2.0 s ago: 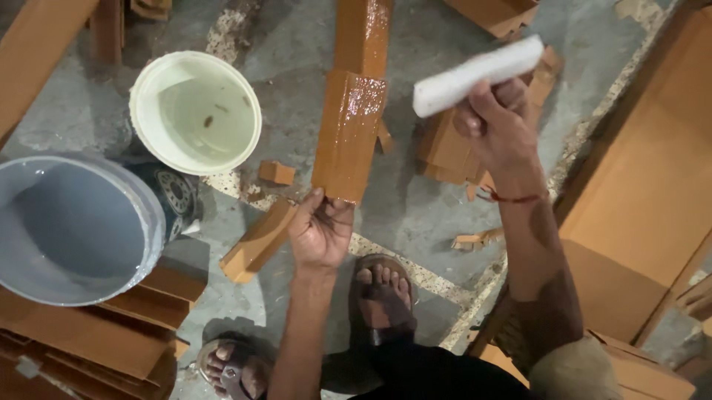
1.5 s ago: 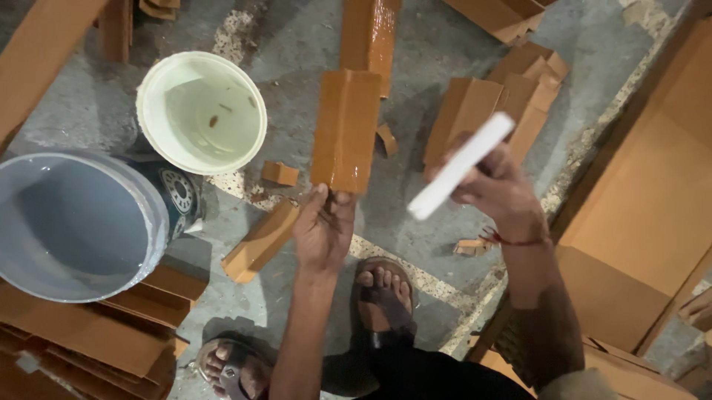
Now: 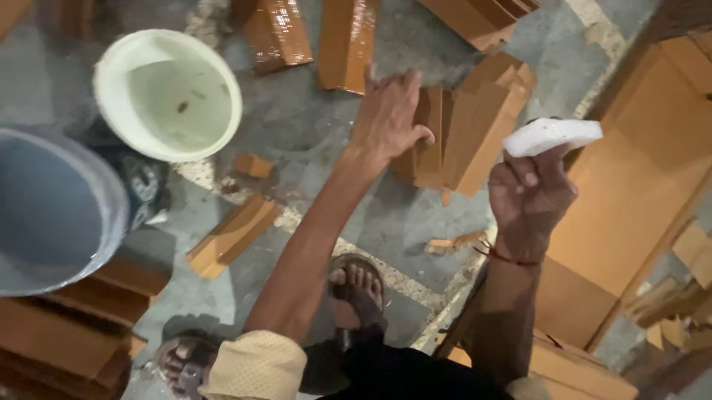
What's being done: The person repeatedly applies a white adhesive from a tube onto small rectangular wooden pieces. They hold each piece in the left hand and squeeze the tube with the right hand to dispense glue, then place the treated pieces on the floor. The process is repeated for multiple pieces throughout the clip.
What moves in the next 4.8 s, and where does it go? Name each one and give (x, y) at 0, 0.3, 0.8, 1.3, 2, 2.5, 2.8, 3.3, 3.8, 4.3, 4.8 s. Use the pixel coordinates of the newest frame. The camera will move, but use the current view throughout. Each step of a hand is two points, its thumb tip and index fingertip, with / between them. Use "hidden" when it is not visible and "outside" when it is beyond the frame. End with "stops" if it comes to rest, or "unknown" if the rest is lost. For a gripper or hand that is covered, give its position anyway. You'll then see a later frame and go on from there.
white foam applicator stick: (553, 136) (399, 92) outside outside (383, 169) (359, 155) (405, 154) (378, 194) (420, 205) (382, 225) (453, 213)
short brown angled piece: (423, 139) (373, 151) (321, 174) (295, 203) (294, 208) (318, 221) (316, 220) (301, 222) (296, 209) (287, 211) (284, 195)
left hand: (434, 140)/(412, 85) (345, 137)/(343, 138) (319, 177)/(323, 167) (273, 160)/(308, 152) (277, 163)/(313, 162) (304, 172)/(330, 175) (304, 180)/(328, 181) (288, 176)/(317, 182) (274, 168)/(299, 182) (262, 168)/(292, 175) (244, 157)/(261, 135)
right hand: (566, 151)/(556, 139) (395, 110)/(397, 87) outside outside (379, 177)/(378, 155) (367, 155)/(368, 144) (390, 159)/(404, 143) (374, 194)/(361, 183) (401, 204)/(392, 187) (383, 226)/(365, 222) (435, 225)/(433, 206)

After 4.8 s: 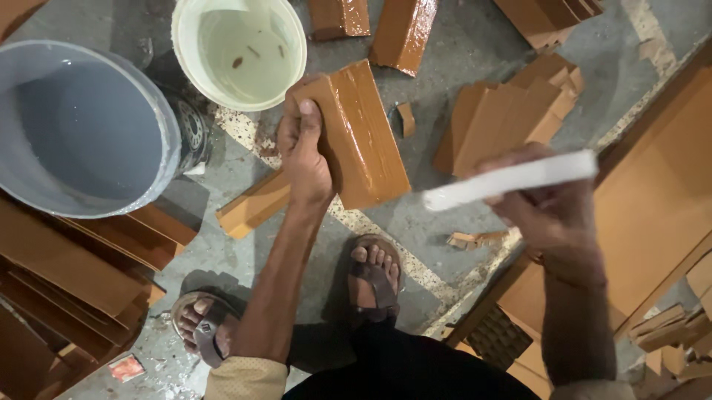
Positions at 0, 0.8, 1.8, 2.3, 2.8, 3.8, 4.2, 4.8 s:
white foam applicator stick: (510, 181) (436, 158) (505, 121) (480, 162) (504, 132) (503, 125) (519, 97) (511, 97)
short brown angled piece: (355, 136) (369, 143) (395, 120) (389, 125) (394, 132) (399, 127) (404, 123) (395, 124)
left hand: (303, 103)/(322, 84) (332, 110)/(344, 106) (382, 190)/(388, 169) (371, 186)/(372, 175) (375, 196)/(380, 192) (375, 188)/(369, 211) (378, 180)/(376, 200) (367, 180)/(367, 199)
right hand: (488, 192)/(489, 172) (436, 159)/(424, 143) (486, 119)/(503, 102) (461, 172)/(469, 150) (481, 140)/(487, 124) (485, 120)/(513, 102) (502, 98)/(522, 81) (494, 106)/(509, 89)

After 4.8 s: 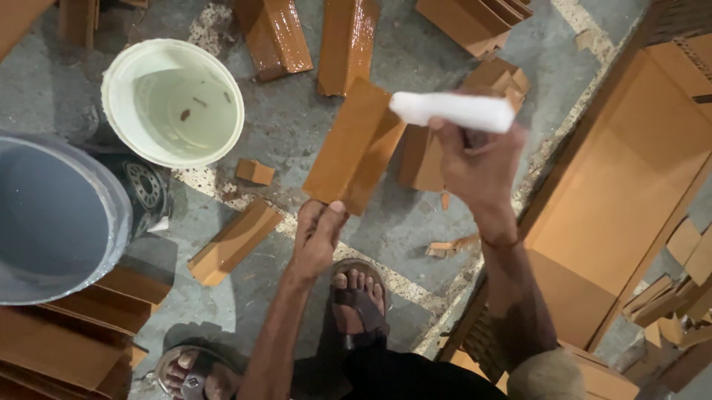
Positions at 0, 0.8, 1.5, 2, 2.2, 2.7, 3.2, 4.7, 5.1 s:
white foam applicator stick: (452, 110) (420, 168) (450, 113) (455, 122) (421, 144) (425, 169) (402, 194) (408, 185) (436, 136)
short brown angled piece: (355, 147) (341, 142) (356, 137) (371, 119) (367, 111) (377, 126) (370, 122) (367, 120) (372, 128)
left hand: (336, 205)/(340, 224) (323, 198)/(332, 187) (340, 197)/(339, 202) (354, 182)/(355, 174) (355, 175)/(362, 174) (340, 174)/(350, 173) (338, 168)/(347, 168) (322, 152)/(335, 124) (344, 172)/(350, 179)
right hand: (438, 121)/(449, 103) (411, 176)/(414, 162) (432, 124)/(435, 111) (435, 126)/(438, 111) (411, 151)/(407, 134) (411, 177)/(404, 161) (411, 196)/(397, 183) (395, 193)/(399, 174) (420, 144)/(428, 131)

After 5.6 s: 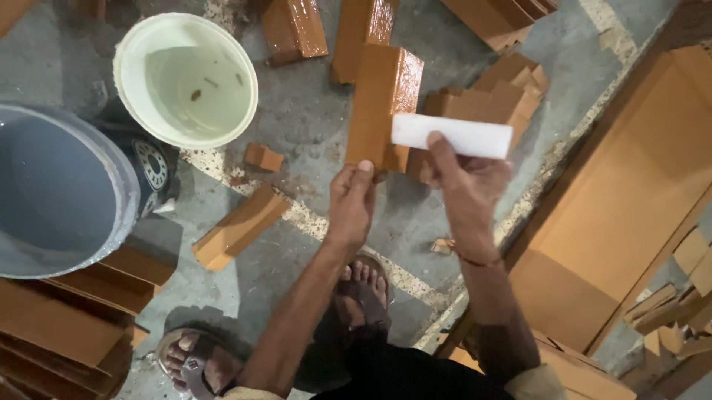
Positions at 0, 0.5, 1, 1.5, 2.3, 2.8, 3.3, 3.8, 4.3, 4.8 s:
white foam applicator stick: (452, 136) (440, 138) (434, 186) (467, 195) (553, 196) (572, 196) (170, 168) outside outside (225, 137)
short brown angled piece: (384, 109) (377, 99) (391, 112) (418, 61) (404, 61) stops
short brown angled piece: (437, 128) (437, 128) (437, 128) (437, 128) (478, 165) (475, 168) (350, 214) (267, 255) (210, 260) (195, 255)
left hand: (363, 163)/(379, 175) (360, 159)/(375, 170) (357, 148)/(372, 148) (412, 100)/(414, 101) (444, 200)/(431, 157) (447, 200)/(440, 183) (388, 209)/(384, 175) (319, 207)/(320, 190) (238, 189)/(273, 172) (224, 188)/(259, 174)
right hand: (438, 137)/(442, 132) (429, 141)/(425, 151) (421, 189)/(425, 179) (455, 196)/(462, 194) (542, 189)/(555, 191) (564, 194)/(582, 194) (161, 198)/(141, 144) outside outside/(3, 121) (234, 143)/(251, 148)

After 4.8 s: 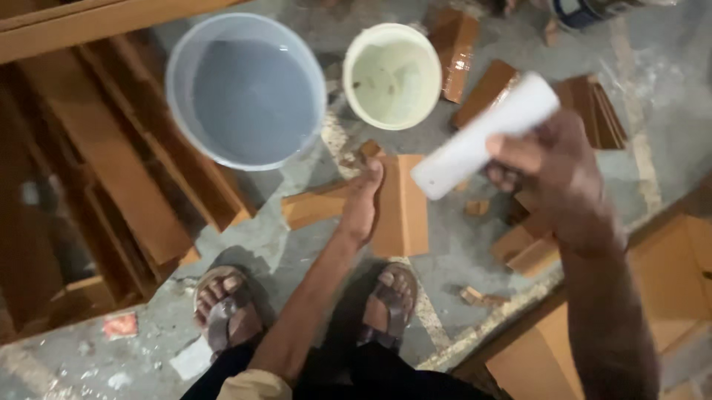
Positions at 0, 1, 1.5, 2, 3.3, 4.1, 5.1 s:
white foam applicator stick: (485, 136) (609, 233) (583, 250) (534, 281) (648, 253) (566, 235) (578, 242)
short brown angled piece: (398, 206) (547, 242) (563, 231) (561, 207) (553, 168) (568, 182) (594, 195)
left hand: (375, 165)/(399, 169) (500, 198)/(495, 218) (511, 183)/(511, 202) (503, 160)/(488, 183) (479, 157)/(471, 153) (485, 219)/(495, 206) (493, 206)/(506, 193)
right hand: (502, 143)/(491, 152) (606, 236)/(615, 223) (579, 254)/(578, 238) (532, 288)/(534, 272) (642, 254)/(644, 257) (560, 240)/(565, 231) (568, 242)/(579, 238)

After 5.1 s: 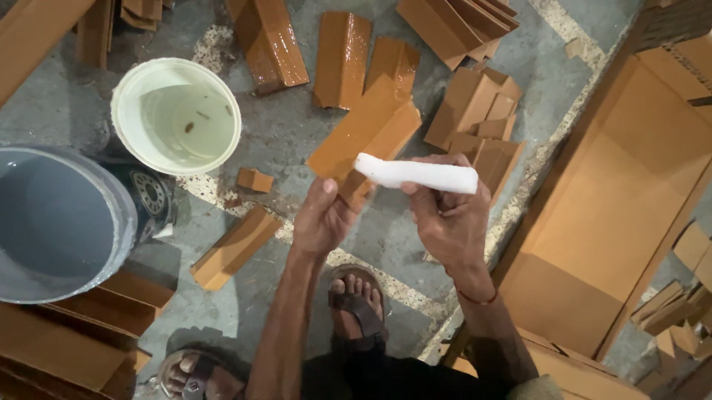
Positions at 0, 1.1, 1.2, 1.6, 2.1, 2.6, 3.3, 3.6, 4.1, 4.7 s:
white foam applicator stick: (416, 174) (446, 109) (426, 121) (455, 118) (462, 122) (460, 116) (403, 184) (422, 145) (403, 177) (396, 158)
short brown angled piece: (364, 138) (370, 147) (363, 143) (357, 137) (354, 130) (367, 138) (358, 132) (363, 128) (354, 124) (363, 125)
left hand: (327, 185)/(351, 156) (353, 199)/(359, 196) (350, 196)/(357, 197) (330, 187)/(344, 173) (323, 180)/(336, 166) (342, 191)/(351, 189) (335, 183)/(344, 172) (350, 183)/(359, 173) (327, 178)/(341, 168) (342, 176)/(354, 173)
right hand: (407, 181)/(416, 170) (434, 115)/(446, 105) (417, 131)/(424, 121) (446, 124)/(461, 112) (449, 129)/(455, 118) (451, 116)/(466, 110) (395, 190)/(398, 179) (412, 151)/(421, 135) (402, 182)/(401, 170) (398, 155)/(395, 147)

